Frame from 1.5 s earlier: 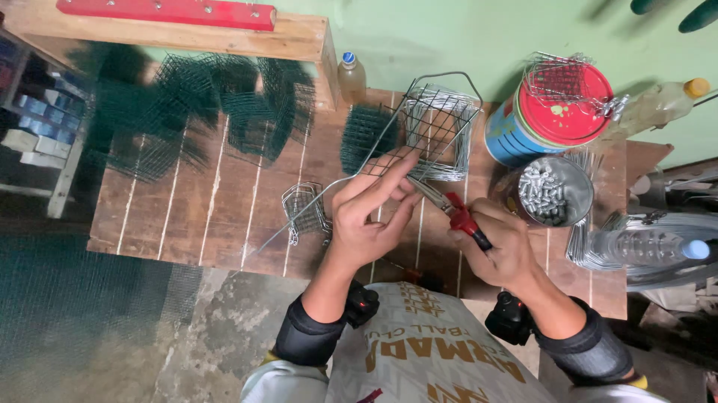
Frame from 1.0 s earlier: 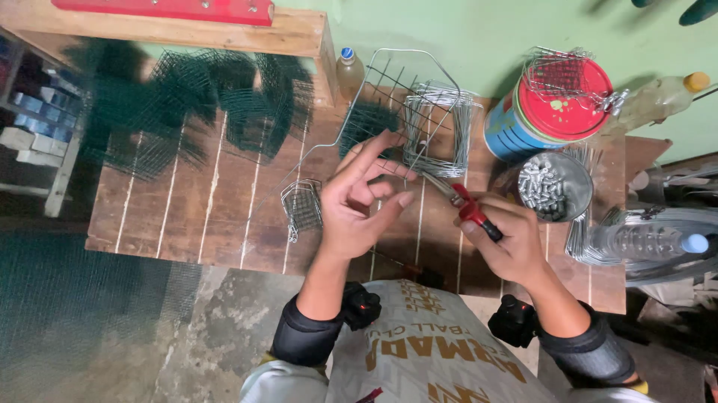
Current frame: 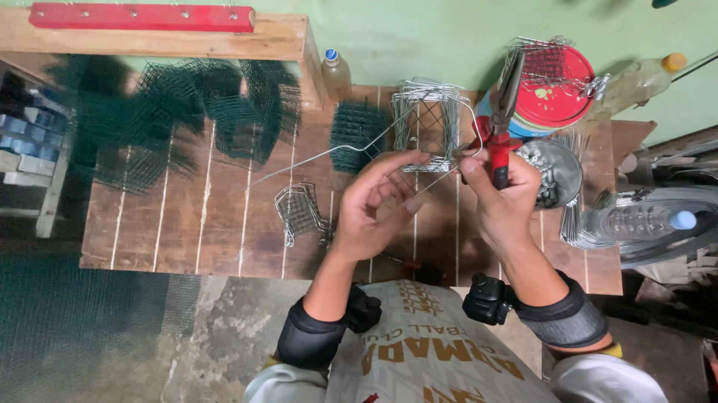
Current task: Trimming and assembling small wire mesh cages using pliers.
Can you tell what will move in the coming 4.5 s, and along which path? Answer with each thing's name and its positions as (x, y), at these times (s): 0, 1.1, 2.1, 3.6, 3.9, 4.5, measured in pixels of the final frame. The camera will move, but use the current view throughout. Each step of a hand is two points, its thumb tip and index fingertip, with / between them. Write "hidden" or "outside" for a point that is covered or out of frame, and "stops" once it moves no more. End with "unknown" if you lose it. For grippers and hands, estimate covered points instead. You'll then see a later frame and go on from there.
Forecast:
red-handled needle-nose pliers: (499, 134) (489, 138) (502, 140) (484, 135) (498, 136) (492, 139)
bent wire frame with mesh panel: (426, 143) (422, 162) (422, 163) (420, 159) (422, 158) (427, 147)
left hand: (418, 202)/(417, 156) (436, 187)/(436, 150) (438, 190)/(434, 152) (425, 191)/(431, 142) (428, 191)/(436, 145) (424, 200)/(425, 137)
right hand: (467, 163)/(470, 165) (454, 173)/(463, 161) (456, 172)/(463, 151) (449, 178)/(459, 160) (448, 178)/(466, 155) (448, 193)/(464, 169)

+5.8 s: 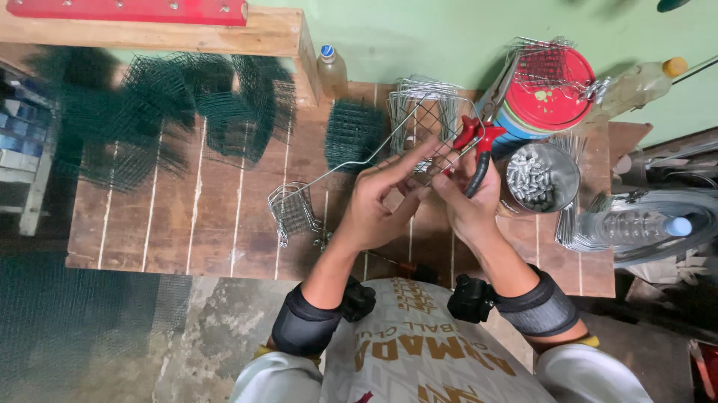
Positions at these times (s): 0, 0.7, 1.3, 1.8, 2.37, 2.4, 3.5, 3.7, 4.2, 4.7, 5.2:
red-handled needle-nose pliers: (482, 130) (464, 141) (465, 141) (466, 143) (471, 141) (472, 142) (420, 211) (420, 211) (411, 226) stops
bent wire frame with mesh panel: (421, 146) (430, 148) (426, 151) (422, 155) (424, 148) (425, 148) (367, 169) (359, 171) (385, 196) (374, 198) (374, 202)
left hand: (419, 193)/(433, 136) (413, 200)/(430, 138) (416, 213)/(426, 134) (422, 204)/(443, 141) (422, 204)/(438, 141) (424, 203)/(438, 142) (372, 208)/(368, 157) (360, 212)/(355, 165) (372, 239)/(389, 206) (365, 190)/(361, 172) (369, 184)/(366, 185)
right hand: (435, 181)/(466, 176) (429, 209)/(439, 157) (434, 207)/(441, 164) (431, 191)/(442, 154) (435, 192)/(451, 173) (434, 192)/(455, 178) (439, 230)/(427, 219) (439, 233)/(423, 217) (409, 178)/(392, 158) (392, 193)/(387, 176) (392, 193)/(387, 181)

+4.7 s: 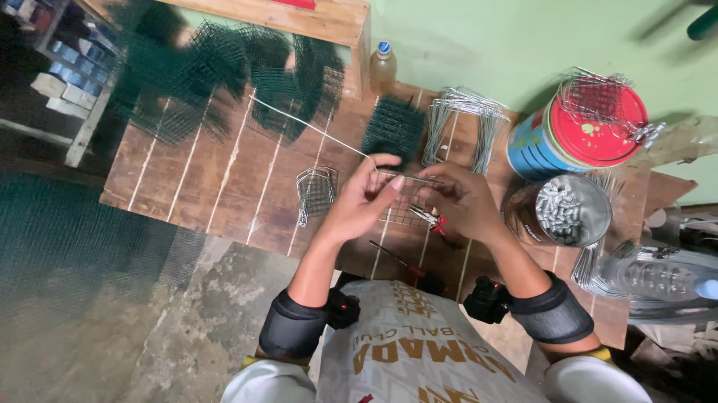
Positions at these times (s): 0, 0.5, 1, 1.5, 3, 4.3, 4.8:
left hand: (398, 182)/(398, 164) (403, 178)/(399, 179) (408, 182)/(401, 181) (408, 182)/(401, 181) (408, 180)/(402, 185) (408, 177)/(406, 180) (400, 178)/(399, 179)
right hand: (422, 192)/(421, 174) (422, 192)/(420, 179) (429, 186)/(424, 186) (433, 180)/(428, 184) (424, 190)/(427, 184) stops

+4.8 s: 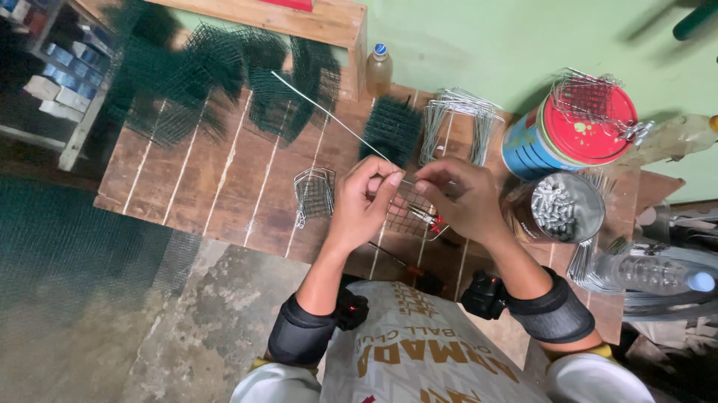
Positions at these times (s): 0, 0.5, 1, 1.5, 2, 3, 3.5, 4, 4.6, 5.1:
bent wire frame with mesh panel: (409, 204) (412, 204) (412, 204) (410, 201) (410, 199) (412, 207) (410, 209) (407, 208) (410, 186) (424, 183)
right hand: (420, 187)/(422, 176) (421, 185)/(418, 182) (422, 188)/(423, 188) (416, 194)/(418, 190) (415, 193)/(416, 179) (418, 193)/(415, 188) (420, 191)/(418, 188) (414, 196)/(419, 188) (434, 178)/(428, 171) (451, 191)/(450, 182)

